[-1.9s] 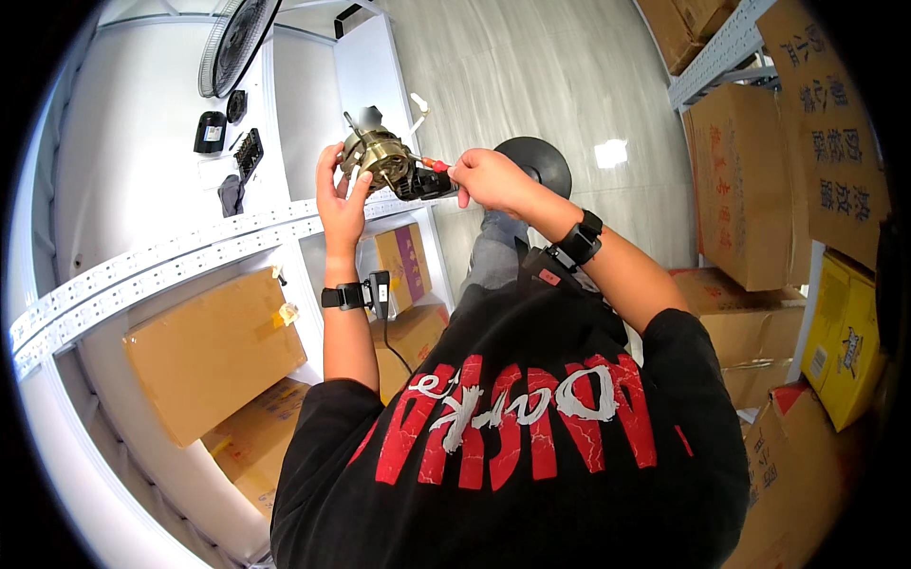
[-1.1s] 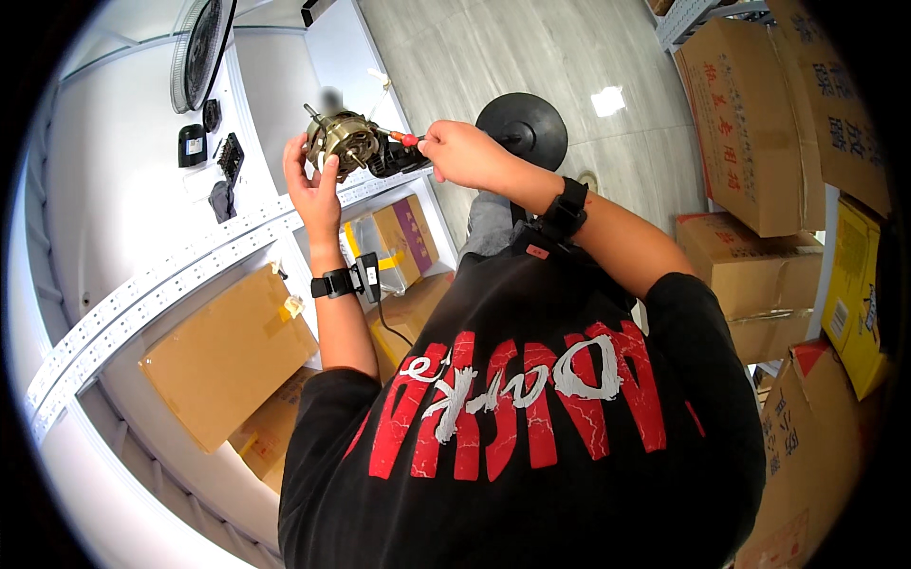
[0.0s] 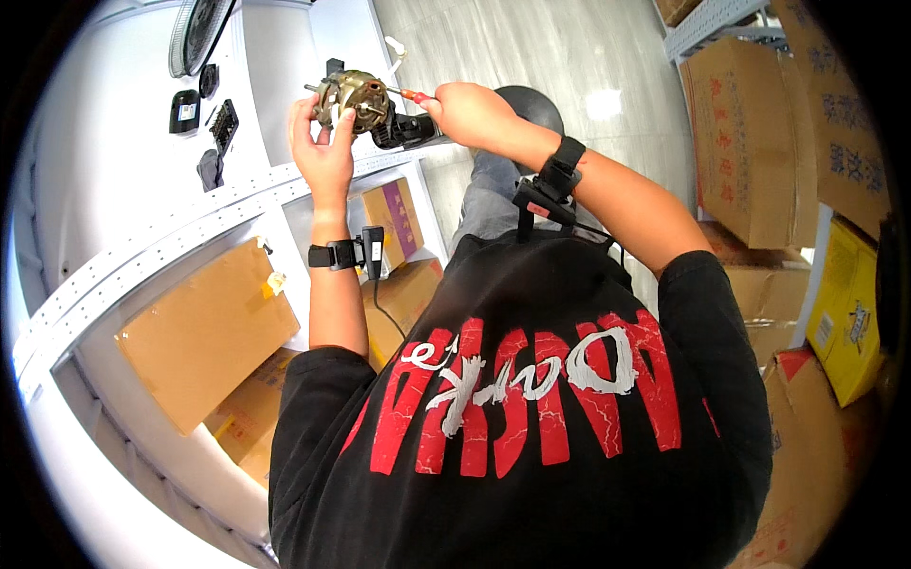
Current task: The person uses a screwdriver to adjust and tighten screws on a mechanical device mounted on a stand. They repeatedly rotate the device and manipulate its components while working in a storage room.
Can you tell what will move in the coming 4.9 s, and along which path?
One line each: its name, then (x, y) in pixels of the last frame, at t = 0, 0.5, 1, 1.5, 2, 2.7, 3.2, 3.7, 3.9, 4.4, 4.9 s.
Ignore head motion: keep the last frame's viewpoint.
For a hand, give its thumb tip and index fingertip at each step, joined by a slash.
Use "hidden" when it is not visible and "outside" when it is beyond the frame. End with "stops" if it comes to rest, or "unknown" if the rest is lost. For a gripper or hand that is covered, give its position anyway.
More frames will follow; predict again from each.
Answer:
red and black screwdriver: (421, 98) (435, 84) (436, 87) (435, 74) (433, 71) (442, 62) (442, 65) (425, 89) (434, 88) (422, 77) (436, 74)
brass fan motor on black pedestal stand: (354, 102) (352, 100) (341, 102) (333, 104) stops
left hand: (352, 114)/(323, 98) (362, 111)/(325, 96) (361, 109)/(326, 94) (356, 105)/(317, 96) (352, 103)/(314, 95) (449, 124)/(444, 119) (437, 74)/(454, 62) (411, 83)/(435, 80) (418, 84)/(441, 77) (401, 77)/(422, 65) (396, 67)/(428, 64)
right hand: (421, 106)/(446, 118) (439, 84)/(455, 97) (441, 82)/(451, 104) (428, 81)/(464, 83) (431, 77)/(460, 72) (441, 62)/(458, 65) (447, 69)/(455, 66) (418, 92)/(433, 110) (427, 74)/(436, 103) (421, 66)/(437, 80) (424, 74)/(443, 71)

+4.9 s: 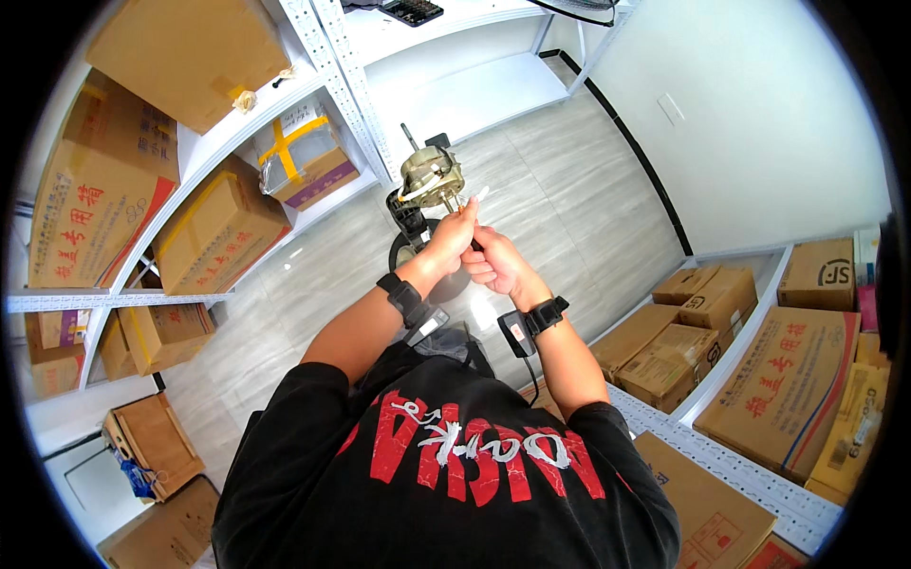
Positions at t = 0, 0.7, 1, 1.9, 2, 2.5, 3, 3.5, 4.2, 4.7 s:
red and black screwdriver: (471, 235) (485, 213) (485, 214) (444, 231) (445, 231) (453, 231) (475, 222) (496, 211) (517, 237) (481, 245)
left hand: (473, 198)/(479, 223) (413, 202)/(394, 189) (455, 188)/(434, 149) (414, 191)/(437, 150) (414, 191)/(434, 150) (419, 191)/(435, 150) (438, 192)/(429, 150) (434, 196)/(440, 151) (435, 190)/(436, 155) (405, 172)/(409, 149)
right hand: (469, 226)/(475, 243) (482, 218)/(488, 234) (487, 214)/(491, 228) (442, 236)/(439, 252) (442, 235)/(442, 248) (452, 240)/(439, 235) (491, 222)/(472, 230) (505, 210)/(496, 227) (519, 245)/(511, 252) (495, 278)/(482, 259)

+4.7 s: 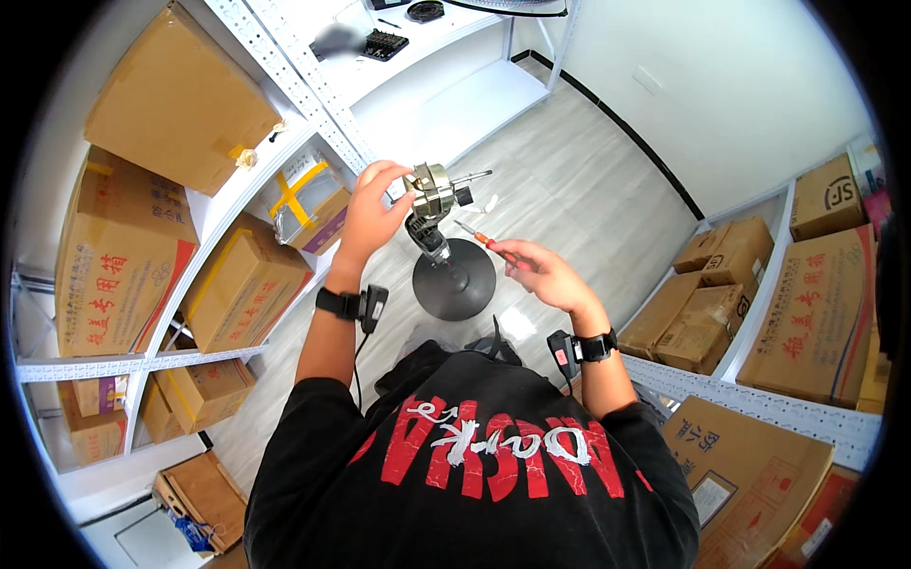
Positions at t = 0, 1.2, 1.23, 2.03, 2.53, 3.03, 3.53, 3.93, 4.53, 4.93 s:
red and black screwdriver: (491, 245) (400, 252) (400, 254) (424, 246) (422, 315) (432, 302) (425, 263) (421, 247) (425, 240) (424, 240)
brass fan motor on black pedestal stand: (431, 192) (433, 191) (433, 191) (433, 191) (433, 191) (433, 191) (450, 188) (445, 184) stops
left hand: (410, 193)/(409, 172) (395, 261)/(402, 263) (396, 262)/(403, 264) (419, 259)/(424, 260) (408, 320)/(416, 317) (454, 168)/(473, 140) (483, 192)/(479, 163) (486, 181)/(473, 182) (482, 175)/(469, 180) (483, 174)/(468, 179)
right hand: (511, 273)/(495, 257) (496, 209)/(484, 245) (514, 208)/(483, 241) (509, 332)/(457, 233) (432, 331)/(433, 281) (413, 311)/(424, 295) (408, 271)/(424, 264) (410, 255)/(418, 250) (414, 248)/(423, 243) (414, 248)/(424, 243)

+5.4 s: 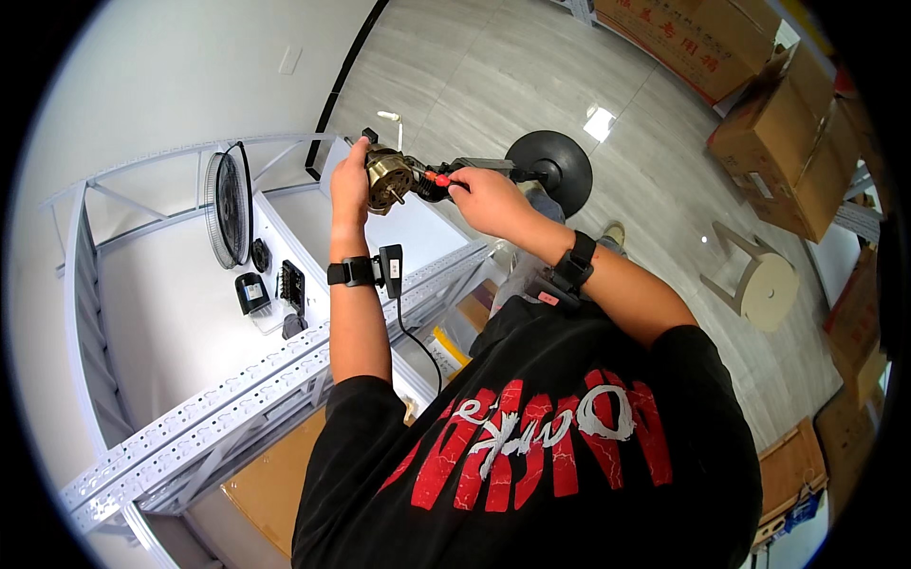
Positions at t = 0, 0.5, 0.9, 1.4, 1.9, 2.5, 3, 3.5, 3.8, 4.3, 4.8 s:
red and black screwdriver: (443, 181) (441, 180) (449, 176) (449, 168) (451, 162) (461, 152) (451, 144) (454, 145) (451, 147) (451, 147) (446, 136)
left hand: (360, 139)/(379, 155) (361, 137)/(380, 154) (369, 136)/(371, 161) (376, 134)/(373, 158) (375, 137)/(374, 159) (379, 131)/(386, 151) (364, 128)/(370, 145) (438, 173)/(463, 159) (436, 142)/(455, 137) (434, 141)/(451, 135) (423, 151)/(441, 134)
right hand: (451, 188)/(454, 185) (445, 189)/(447, 194) (454, 171)/(449, 192) (451, 160)/(459, 179) (447, 162)/(473, 185) (453, 159)/(486, 164) (449, 153)/(482, 149) (452, 156)/(480, 150) (448, 167)/(467, 152) (459, 137)/(464, 167) (451, 128)/(467, 153)

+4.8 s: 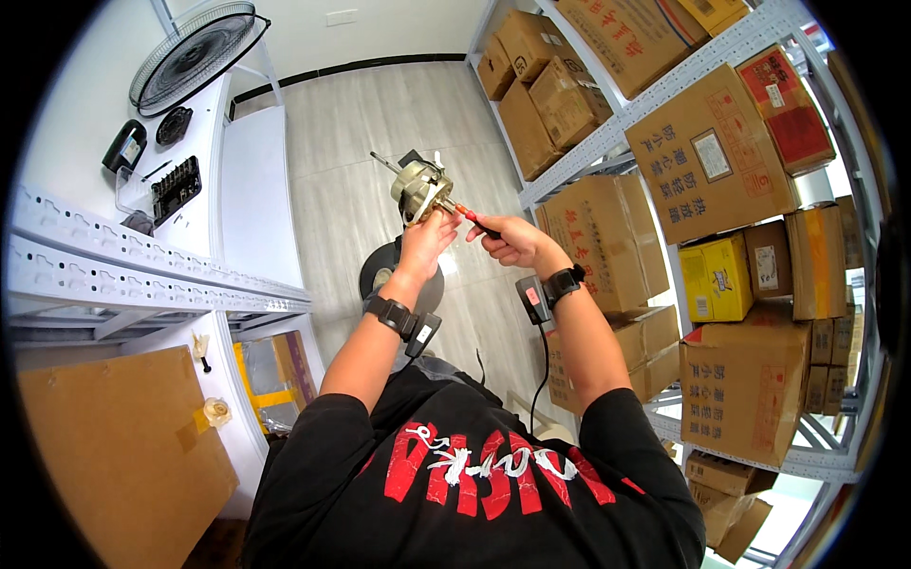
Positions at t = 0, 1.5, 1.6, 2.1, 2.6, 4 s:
red and black screwdriver: (470, 216) (436, 241) (439, 241) (454, 223) (467, 213) (410, 151)
left hand: (437, 207)/(452, 208) (412, 205)/(443, 209) (411, 205)/(443, 209) (418, 208)/(450, 211) (438, 215)/(456, 209) (440, 185)/(433, 178)
right hand: (478, 215)/(471, 239) (441, 239)/(428, 253) (448, 240)/(428, 250) (460, 221)/(447, 243) (473, 209)/(472, 232) (416, 147)/(422, 150)

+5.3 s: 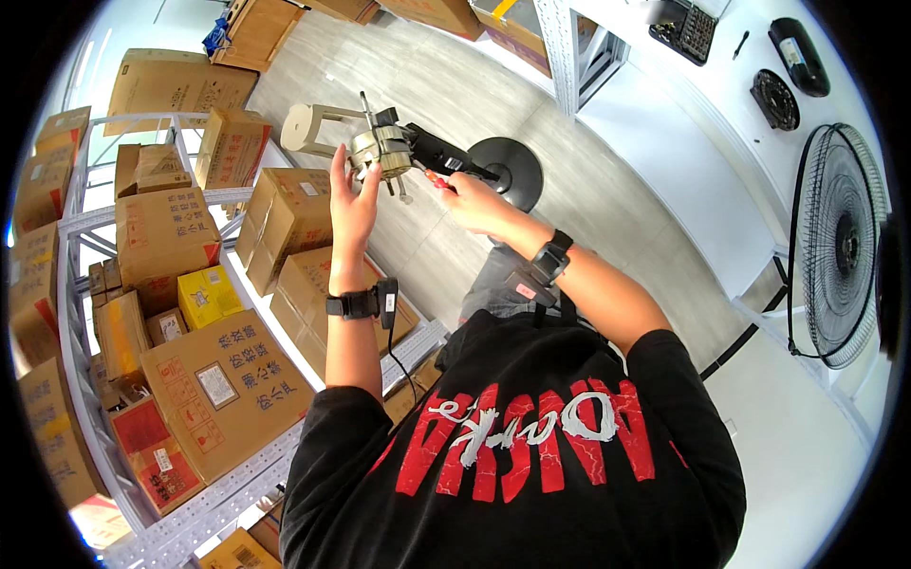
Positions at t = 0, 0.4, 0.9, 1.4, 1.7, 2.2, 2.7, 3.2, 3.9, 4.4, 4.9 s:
left hand: (372, 167)/(339, 149) (386, 155)/(346, 143) (398, 138)/(348, 149) (381, 142)/(344, 163) stops

